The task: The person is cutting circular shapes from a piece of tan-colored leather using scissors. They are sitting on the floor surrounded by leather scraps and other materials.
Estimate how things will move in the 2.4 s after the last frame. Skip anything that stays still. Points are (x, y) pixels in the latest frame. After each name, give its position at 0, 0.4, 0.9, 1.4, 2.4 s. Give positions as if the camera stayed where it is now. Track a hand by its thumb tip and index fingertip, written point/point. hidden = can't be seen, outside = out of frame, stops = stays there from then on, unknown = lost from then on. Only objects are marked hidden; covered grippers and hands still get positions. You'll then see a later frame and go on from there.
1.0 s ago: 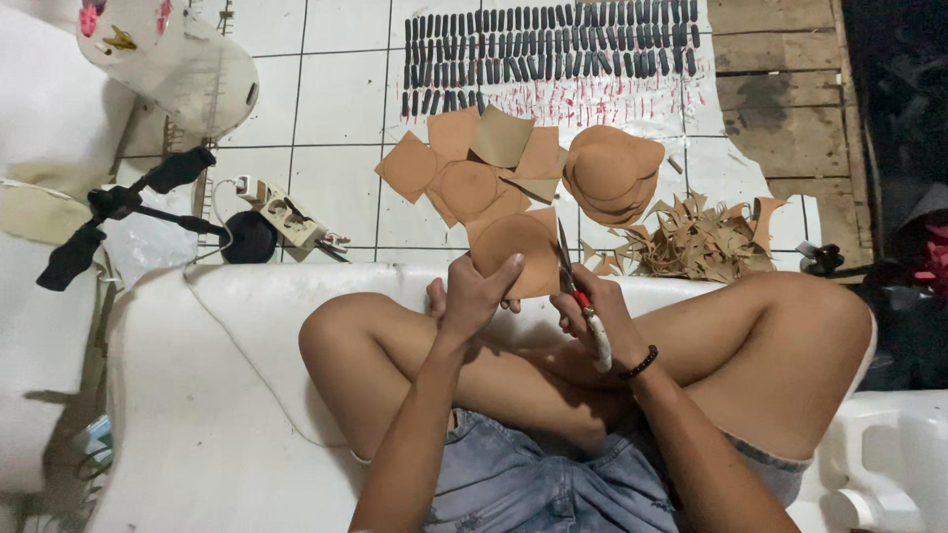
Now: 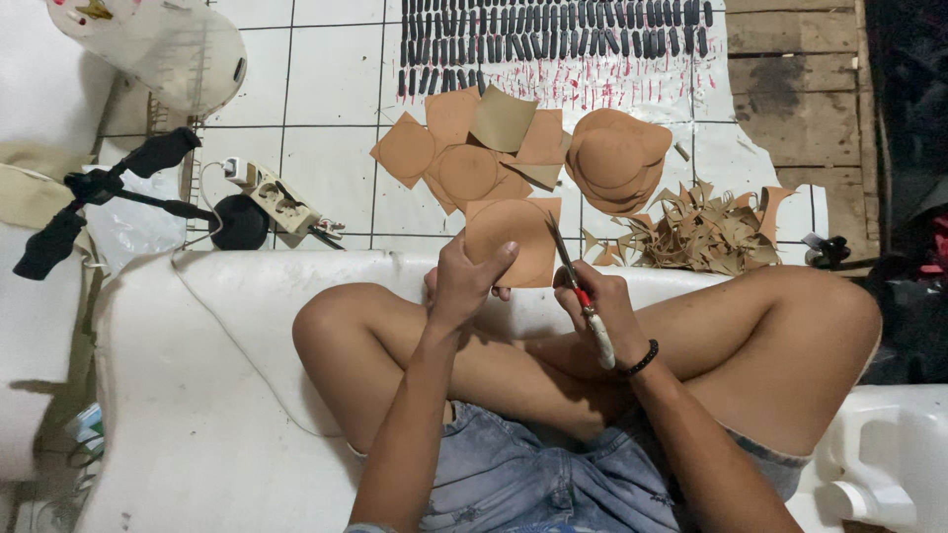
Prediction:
left hand: (516, 243)/(505, 244) (493, 238)/(492, 235) (520, 239)/(519, 238) (523, 242)/(521, 240) (528, 253)/(522, 233)

